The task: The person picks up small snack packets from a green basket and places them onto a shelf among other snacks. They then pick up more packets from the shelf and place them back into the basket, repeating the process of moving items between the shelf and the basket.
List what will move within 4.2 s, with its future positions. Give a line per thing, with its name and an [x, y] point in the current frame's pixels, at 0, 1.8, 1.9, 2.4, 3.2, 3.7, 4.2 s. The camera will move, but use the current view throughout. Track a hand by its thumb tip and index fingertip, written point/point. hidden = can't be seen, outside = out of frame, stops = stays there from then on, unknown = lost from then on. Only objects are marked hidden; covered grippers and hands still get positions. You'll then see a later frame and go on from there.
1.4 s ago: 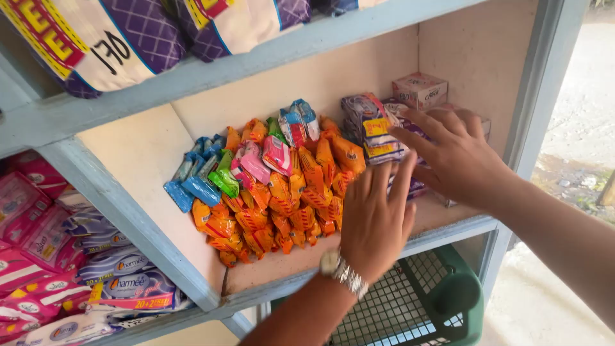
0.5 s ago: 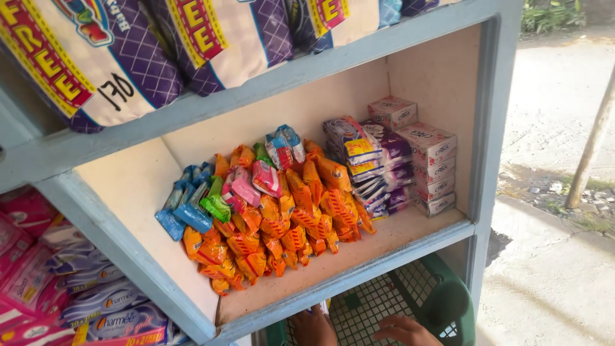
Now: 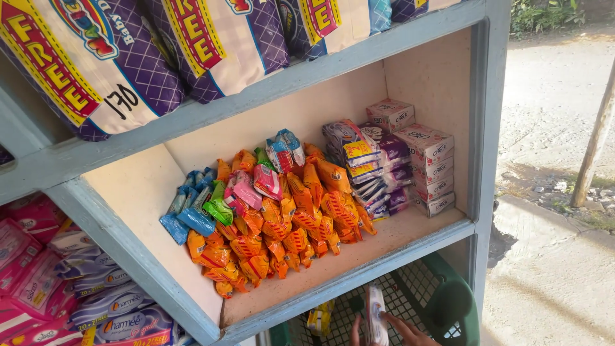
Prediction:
purple and white pantyliner pack: [376, 317] [422, 281] [418, 239] [386, 124] [375, 114] [373, 115] [372, 133]
left hand: [376, 326]/[361, 305] [408, 317]/[393, 259] [417, 296]/[385, 224] [396, 151]/[371, 125] [355, 154]/[364, 119] [358, 157]/[369, 123] [394, 323]/[388, 307]
right hand: [388, 344]/[385, 314] [447, 337]/[442, 310] [441, 297]/[437, 265] [398, 139]/[397, 116] [390, 128]/[377, 116] [390, 132]/[376, 118] [410, 323]/[401, 304]

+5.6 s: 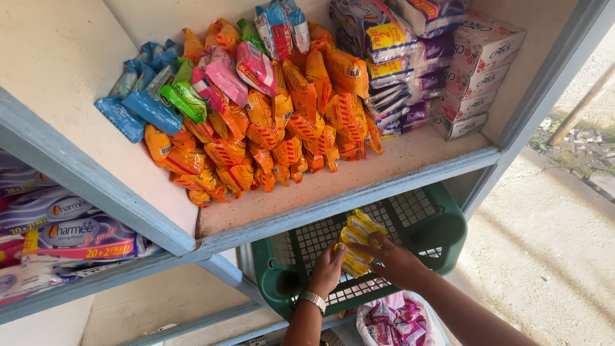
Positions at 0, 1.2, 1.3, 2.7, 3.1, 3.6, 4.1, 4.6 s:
left hand: [344, 246]/[344, 235] [341, 246]/[338, 245] [341, 245]/[336, 245] [347, 235]/[341, 235] [356, 254]/[351, 230] [363, 251]/[346, 238] [327, 228]/[325, 237] [327, 237]/[323, 232]
right hand: [373, 269]/[350, 246] [362, 260]/[349, 251] [358, 258]/[345, 249] [354, 271]/[362, 262] [365, 253]/[372, 246] [365, 244]/[368, 247] [371, 244]/[371, 244] [390, 224]/[389, 224]

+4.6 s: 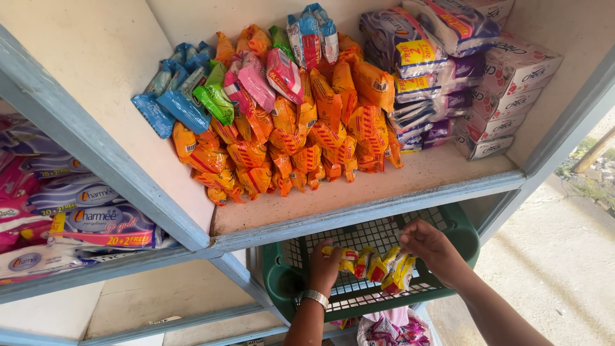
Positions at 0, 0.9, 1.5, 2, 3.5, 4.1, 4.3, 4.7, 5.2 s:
strip of yellow soap sachets: [373, 265] [379, 259] [372, 266] [351, 261] [363, 266] [369, 265] [369, 265] [373, 269] [366, 272]
strip of clear tape: hidden [421, 251] [410, 245] [484, 207] hidden hidden hidden hidden hidden
left hand: [338, 247]/[333, 241] [396, 272]/[377, 247] [378, 269]/[372, 250] [328, 243]/[337, 243] [362, 247]/[351, 238] [367, 264]/[358, 243] [367, 262]/[356, 244] [364, 258]/[343, 237] [388, 270]/[390, 259]
right hand: [405, 240]/[403, 240] [448, 237]/[445, 238] [454, 227]/[451, 226] [534, 213]/[537, 217] [378, 265]/[379, 272] [384, 262]/[378, 267] [387, 263]/[381, 269] [408, 239]/[408, 253] [425, 226]/[416, 242]

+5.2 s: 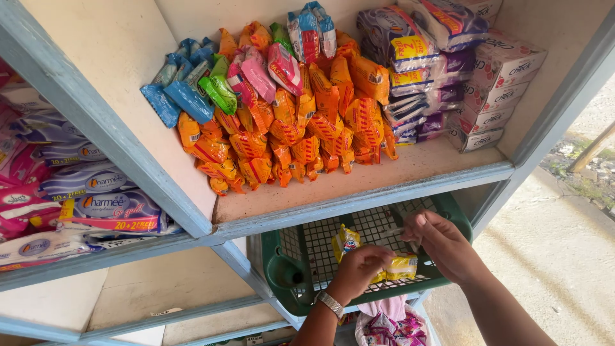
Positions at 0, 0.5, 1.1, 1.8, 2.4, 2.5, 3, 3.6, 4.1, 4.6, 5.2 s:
strip of yellow soap sachets: [372, 259] [372, 259] [372, 259] [371, 264] [364, 254] [358, 252] [364, 259] [363, 261] [371, 250] [380, 263] [370, 265]
left hand: [386, 261]/[389, 252] [379, 259]/[383, 255] [318, 265]/[317, 240] [383, 291]/[369, 253] [356, 258]/[339, 232] [342, 253]/[319, 228] [339, 258]/[339, 250] [347, 258]/[355, 254] [363, 256]/[356, 234] [388, 278]/[374, 252] [365, 253]/[367, 251]
right hand: [422, 217]/[413, 233] [387, 265]/[386, 273] [393, 265]/[392, 251] [390, 249]/[388, 254] [371, 279]/[377, 241] [376, 275]/[378, 239] [393, 267]/[384, 244] [382, 266]/[375, 246] [393, 260]/[378, 255] [400, 262]/[398, 259] [392, 272]/[389, 266]

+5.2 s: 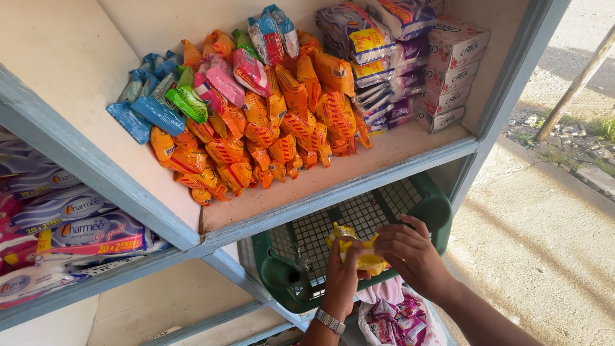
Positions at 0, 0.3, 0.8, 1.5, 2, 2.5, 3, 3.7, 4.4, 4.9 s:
strip of yellow soap sachets: [357, 252] [349, 241] [364, 251] [347, 248] [368, 250] [397, 232] [400, 245] [379, 234] [361, 260] [369, 268]
left hand: [353, 243]/[355, 240] [332, 230]/[337, 229] [371, 261]/[365, 245] [321, 240]/[320, 236] [375, 261]/[353, 230] [368, 252]/[364, 256] [319, 237]/[310, 231] [365, 258]/[365, 247] [353, 261]/[357, 259] [372, 271]/[366, 267]
right hand: [380, 256]/[377, 251] [376, 273]/[370, 266] [394, 246]/[390, 240] [380, 271]/[375, 261] [369, 270]/[366, 227] [391, 237]/[397, 208] [427, 224]/[418, 197] [395, 234]/[404, 207] [387, 244]/[378, 230] [374, 273]/[379, 268]

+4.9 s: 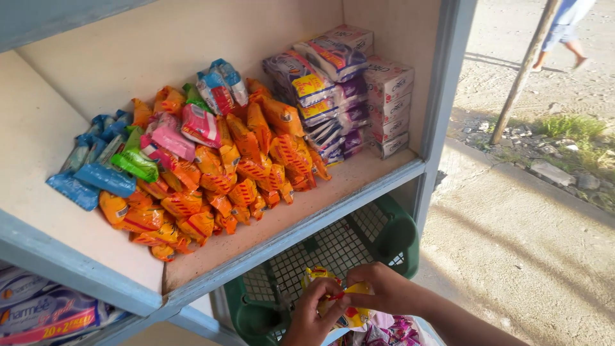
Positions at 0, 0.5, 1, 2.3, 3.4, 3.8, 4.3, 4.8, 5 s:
strip of yellow soap sachets: [342, 298] [336, 297] [340, 300] [337, 293] [328, 291] [326, 285] [315, 273] [346, 261] [345, 266]
left hand: [346, 300]/[341, 297] [336, 292]/[337, 303] [344, 307]/[342, 301] [337, 289]/[337, 288] [341, 305]/[338, 298] [327, 292]/[327, 289] [312, 260]/[313, 257] [334, 289]/[330, 276] [333, 292]/[327, 272]
right hand: [346, 302]/[352, 296] [345, 296]/[346, 294] [354, 293]/[349, 292] [345, 290]/[346, 284] [344, 300]/[338, 292] [347, 270]/[347, 267] [330, 290]/[321, 259] [367, 246]/[358, 244] [375, 242]/[371, 233]

